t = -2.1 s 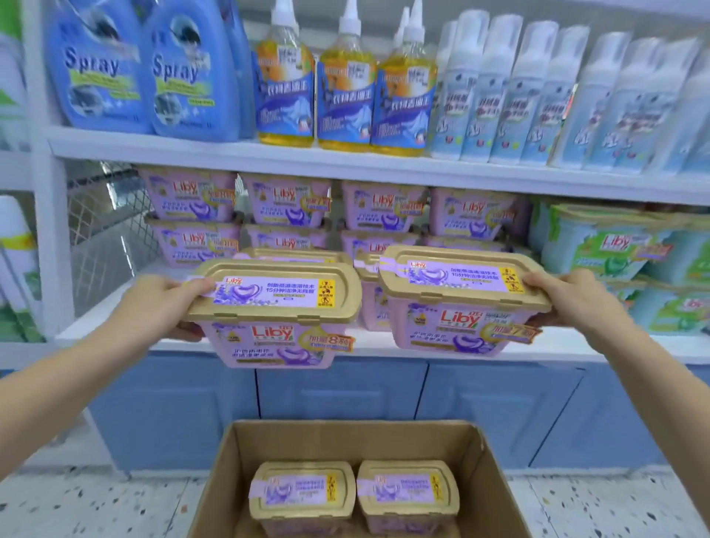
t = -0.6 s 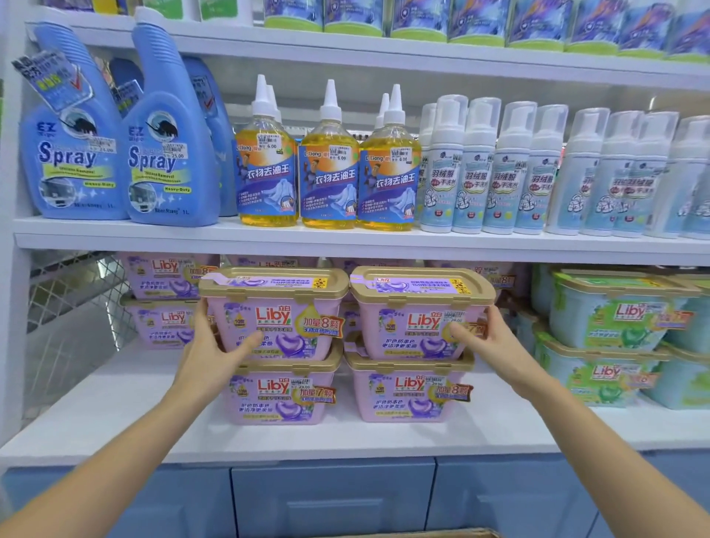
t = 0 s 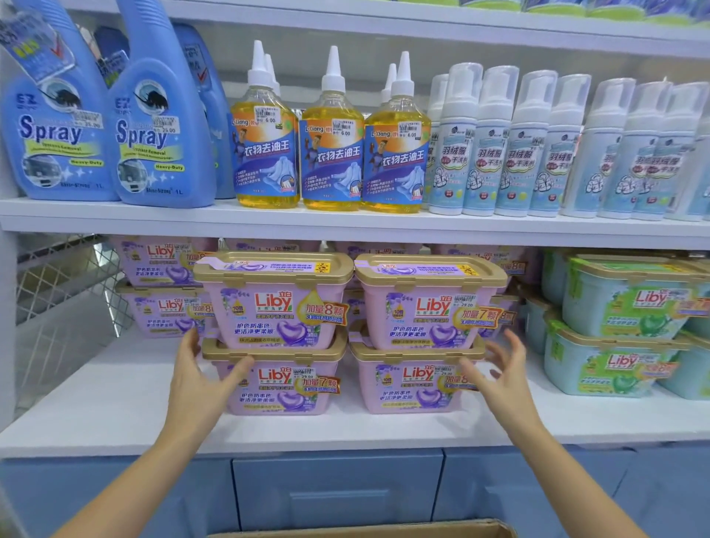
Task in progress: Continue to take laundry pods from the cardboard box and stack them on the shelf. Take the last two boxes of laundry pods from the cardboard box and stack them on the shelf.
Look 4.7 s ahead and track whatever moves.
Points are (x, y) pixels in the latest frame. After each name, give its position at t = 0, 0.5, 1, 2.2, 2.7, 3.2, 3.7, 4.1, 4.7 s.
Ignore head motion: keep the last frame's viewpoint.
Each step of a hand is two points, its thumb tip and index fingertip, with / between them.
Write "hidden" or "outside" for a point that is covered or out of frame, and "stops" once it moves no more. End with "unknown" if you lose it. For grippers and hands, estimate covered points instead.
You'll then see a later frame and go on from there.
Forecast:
pink laundry pod tub with gold lid: (275, 300) (275, 300) (292, 293) (378, 281) stops
pink laundry pod tub with gold lid: (428, 302) (430, 302) (436, 296) (500, 283) stops
pink laundry pod tub with gold lid: (275, 378) (275, 373) (288, 361) (371, 339) (363, 331) stops
pink laundry pod tub with gold lid: (414, 378) (416, 376) (424, 365) (481, 344) (494, 335) stops
left hand: (260, 365)/(213, 336) (267, 398)/(242, 377) (286, 380)/(259, 362) (363, 359)/(334, 345) (337, 381)/(310, 352) (266, 502)/(246, 450) outside outside outside
right hand: (447, 365)/(491, 332) (425, 390)/(445, 377) (435, 377)/(446, 363) (497, 356)/(507, 345) (511, 383)/(529, 367) (494, 495)/(502, 449) outside outside outside

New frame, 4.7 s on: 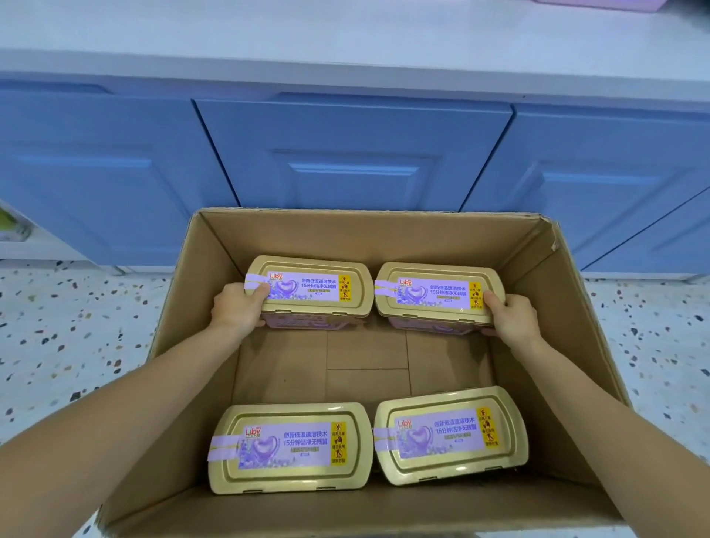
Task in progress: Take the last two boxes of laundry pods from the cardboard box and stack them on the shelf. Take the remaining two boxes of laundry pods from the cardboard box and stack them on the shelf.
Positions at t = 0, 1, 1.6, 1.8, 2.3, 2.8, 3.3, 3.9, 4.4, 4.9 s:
pink laundry pod tub with gold lid: (309, 292) outside outside outside outside stops
pink laundry pod tub with gold lid: (438, 296) (549, 33) outside outside outside stops
pink laundry pod tub with gold lid: (291, 447) (291, 447) (291, 447) (291, 447) (291, 447) (291, 447) (293, 450) (296, 439) (291, 351) (176, 159)
pink laundry pod tub with gold lid: (450, 435) (450, 435) (450, 435) (450, 435) (450, 435) (450, 435) (449, 438) (456, 436) (489, 354) (600, 155)
left hand: (266, 283)/(264, 295) outside outside outside outside (248, 359)/(243, 351) (257, 433)/(229, 420) (246, 415)/(236, 421) (219, 314)/(210, 350) (46, 55)/(50, 137)
right hand: (483, 291)/(479, 304) outside/(700, 11) outside outside outside/(663, 9) (515, 340)/(516, 323) (486, 403)/(499, 409) (501, 408)/(522, 434) (554, 337)/(572, 381) outside

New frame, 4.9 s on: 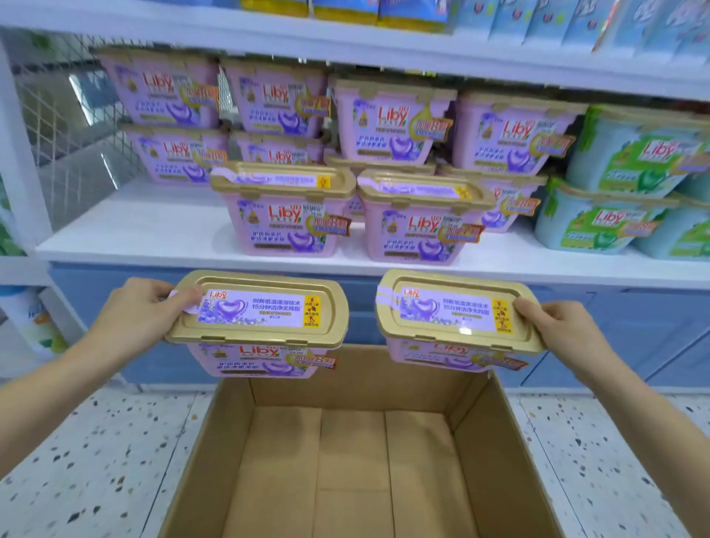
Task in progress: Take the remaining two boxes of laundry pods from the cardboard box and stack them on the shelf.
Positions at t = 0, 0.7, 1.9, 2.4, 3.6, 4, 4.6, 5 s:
pink laundry pod tub with gold lid: (284, 210) (284, 210) (284, 210) (284, 210) (272, 222) (187, 215) (131, 193) (145, 182)
pink laundry pod tub with gold lid: (423, 217) (423, 217) (423, 217) (426, 230) (412, 233) (338, 225) (274, 203) (282, 194)
pink laundry pod tub with gold lid: (262, 322) (271, 98) (278, 127) (282, 129) (267, 135) (164, 124) (108, 109) (124, 103)
pink laundry pod tub with gold lid: (457, 318) (465, 114) (444, 145) (449, 147) (433, 146) (344, 138) (274, 122) (282, 116)
left hand: (212, 278)/(196, 308) (207, 41)/(190, 65) (233, 175)/(197, 144) (256, 156)/(246, 135) (256, 236)/(227, 228) (176, 232)/(150, 222) (123, 212)/(94, 195) (139, 200)/(113, 191)
right hand: (516, 292)/(530, 331) (521, 77)/(534, 102) (453, 223)/(457, 220) (442, 232)/(448, 230) (415, 245)/(426, 261) (340, 243)/(357, 258) (277, 217)/(299, 220) (284, 206)/(304, 208)

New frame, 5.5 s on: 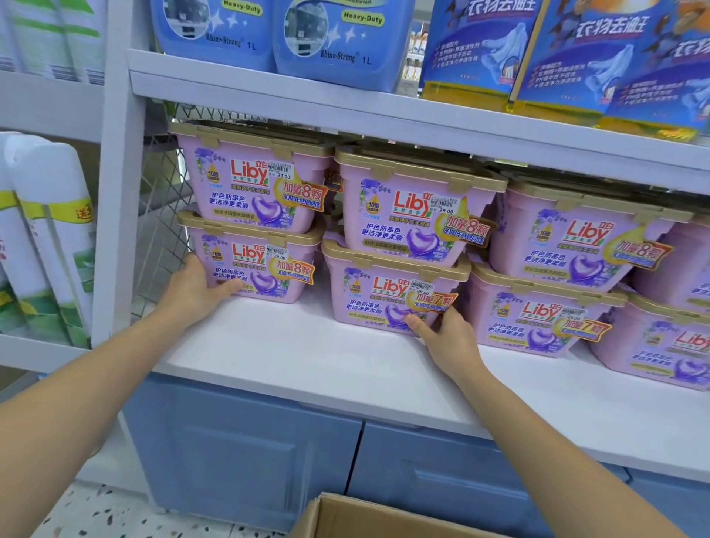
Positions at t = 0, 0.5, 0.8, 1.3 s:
right hand: (408, 313)/(423, 306) (409, 312)/(427, 327) (407, 308)/(424, 318) (406, 310)/(418, 309)

